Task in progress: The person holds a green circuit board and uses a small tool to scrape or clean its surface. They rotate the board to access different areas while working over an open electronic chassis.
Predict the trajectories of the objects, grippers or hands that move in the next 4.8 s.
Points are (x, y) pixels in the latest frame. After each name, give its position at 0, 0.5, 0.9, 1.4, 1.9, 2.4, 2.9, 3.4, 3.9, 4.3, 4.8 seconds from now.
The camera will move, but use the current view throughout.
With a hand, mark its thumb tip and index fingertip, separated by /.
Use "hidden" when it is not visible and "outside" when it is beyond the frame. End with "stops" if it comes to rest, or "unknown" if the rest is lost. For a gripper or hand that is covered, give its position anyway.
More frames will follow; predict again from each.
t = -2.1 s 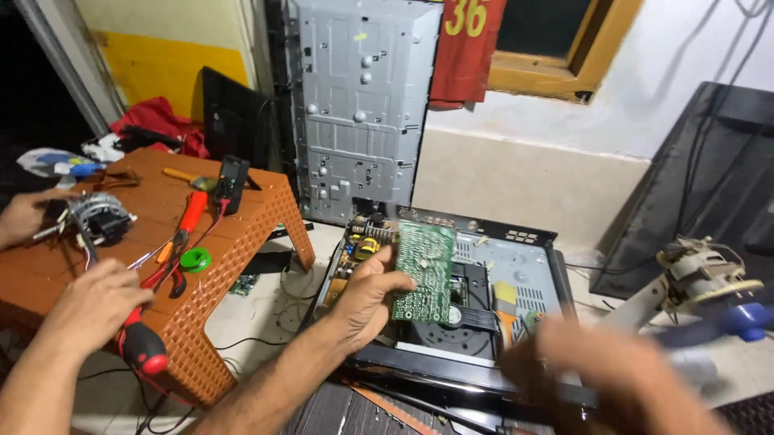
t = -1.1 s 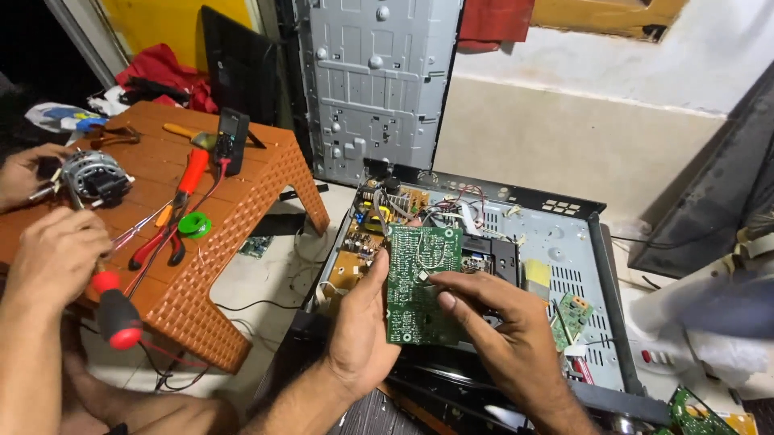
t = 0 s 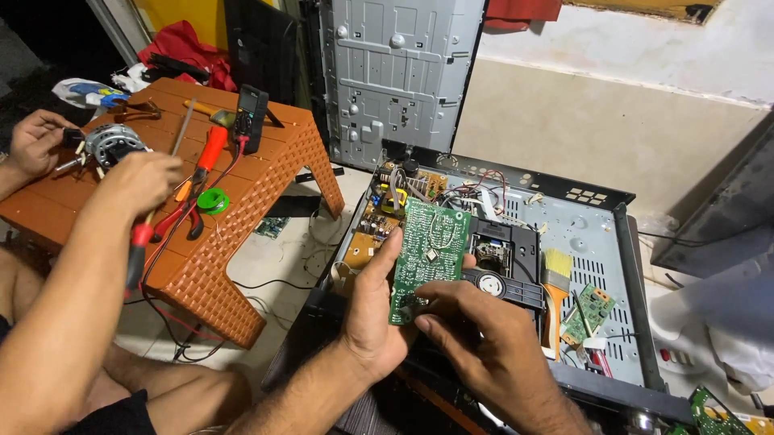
green circuit board: (429, 263) (428, 262) (422, 264) (417, 260) (419, 261) (420, 262) (430, 272) (439, 279) (439, 281) (440, 282) (444, 287)
small metal scraper blade: (418, 307) (405, 312) (403, 317) (406, 314) (400, 321) (405, 312) (446, 282) stops
left hand: (398, 230)/(451, 234) (401, 231)/(447, 233) (393, 239)/(414, 232) (384, 233)/(417, 225) (384, 236)/(418, 227) (388, 233)/(424, 220) (400, 240)/(440, 234) (415, 253)/(449, 256) (417, 250)/(451, 259) (417, 253)/(450, 260) (424, 260)/(455, 262)
right hand: (417, 328)/(416, 292) (413, 325)/(409, 308) (411, 328)/(406, 313) (415, 322)/(408, 303) (410, 327)/(403, 315) (410, 329)/(403, 314) (455, 298)/(453, 270) (450, 297)/(442, 276) (445, 303)/(438, 281) (458, 299)/(449, 275) (456, 296)/(447, 274)

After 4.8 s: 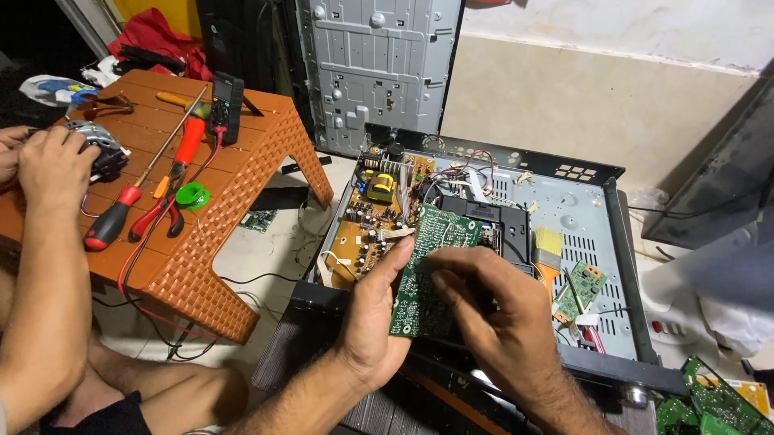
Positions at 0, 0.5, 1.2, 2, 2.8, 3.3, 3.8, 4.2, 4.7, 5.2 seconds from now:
green circuit board: (431, 272) (431, 274) (431, 278) (424, 274) (431, 276) (436, 281) (437, 283) (437, 284) (435, 285) (432, 289)
small metal scraper blade: (427, 268) (430, 266) (434, 263) (422, 277) (455, 249) (462, 250) (458, 247) stops
left hand: (408, 245)/(442, 245) (408, 247)/(429, 244) (410, 244)/(445, 248) (408, 237)/(438, 259) (409, 241)/(447, 232) (416, 248)/(453, 239) (423, 254)/(456, 245) (421, 256)/(450, 250) (420, 257)/(435, 245) (417, 261)/(423, 248)
right hand: (442, 280)/(432, 258) (437, 281)/(430, 258) (448, 277)/(439, 256) (431, 291)/(419, 269) (463, 265)/(465, 225) (464, 264)/(471, 243) (465, 262)/(464, 241) (459, 264)/(456, 248) (462, 261)/(458, 246) (463, 259)/(460, 244)

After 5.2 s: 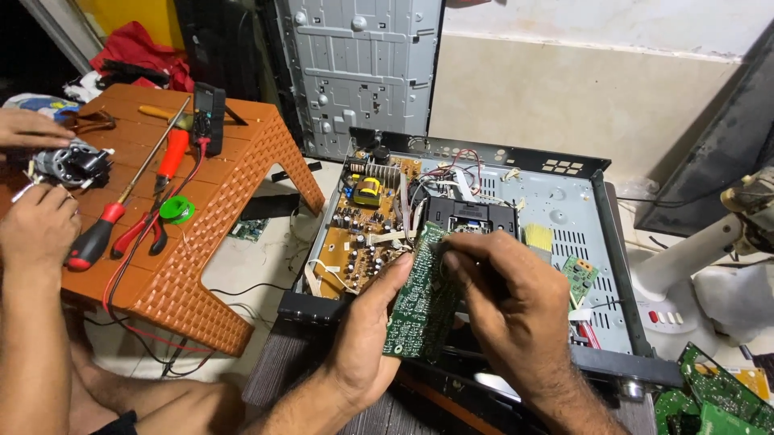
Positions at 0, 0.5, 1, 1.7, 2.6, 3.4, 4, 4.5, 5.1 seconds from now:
small metal scraper blade: (441, 248) (440, 248) (441, 249) (442, 250) (456, 238) (449, 249) stops
left hand: (404, 264)/(413, 249) (404, 261)/(423, 248) (404, 262)/(428, 249) (410, 263)/(433, 252) (403, 268)/(420, 253) (403, 264)/(421, 248) (405, 263)/(428, 249) (408, 265)/(438, 254) (404, 268)/(427, 251)

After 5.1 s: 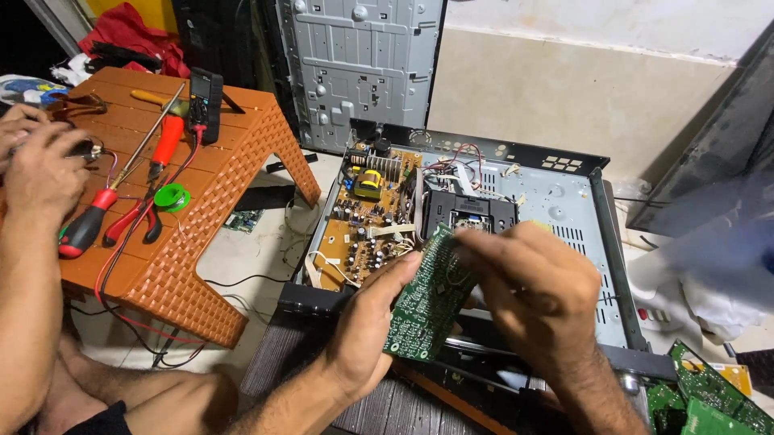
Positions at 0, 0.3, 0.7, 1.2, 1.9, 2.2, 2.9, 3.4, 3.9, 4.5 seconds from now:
small metal scraper blade: (455, 240) (449, 246) (457, 241) (452, 244) (447, 244) (446, 244) (449, 245) (456, 243) (455, 241) (440, 250)

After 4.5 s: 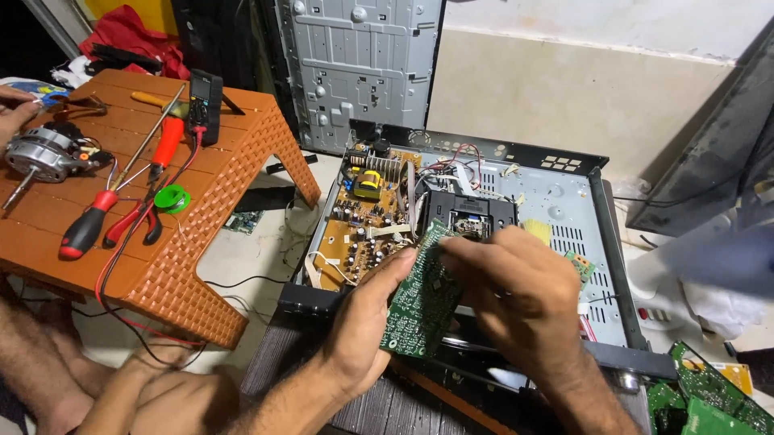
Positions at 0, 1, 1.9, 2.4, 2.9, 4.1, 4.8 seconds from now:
green circuit board: (423, 290) (412, 225) (401, 223) stops
small metal scraper blade: (439, 250) (484, 203) (437, 226) (432, 238) (426, 245) stops
left hand: (400, 259)/(416, 242) (398, 211)/(388, 200) (387, 223)/(377, 232) (388, 225)/(384, 224) (382, 221)/(369, 221) (387, 219)/(385, 214) (387, 219)/(368, 223)
right hand: (453, 258)/(454, 244) (490, 221)/(487, 196) (447, 239)/(446, 227) (445, 246)/(438, 234) (443, 251)/(435, 245) (437, 250)/(436, 251) (437, 251)/(436, 250)

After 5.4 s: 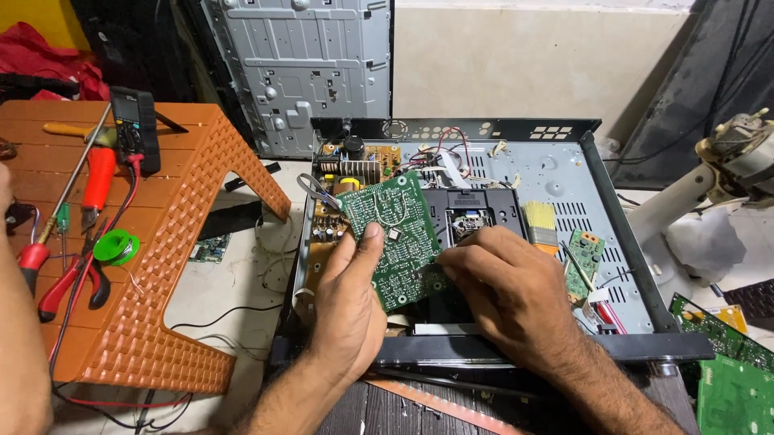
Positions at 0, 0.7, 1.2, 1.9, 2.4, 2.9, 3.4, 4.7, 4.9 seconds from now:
left hand: (377, 232)/(376, 233) (376, 231)/(366, 244) (376, 231)/(372, 243) (378, 233)/(371, 248) (377, 233)/(358, 228) (376, 235)/(374, 217) (378, 236)/(362, 226) (375, 230)/(373, 242) (377, 235)/(377, 233)

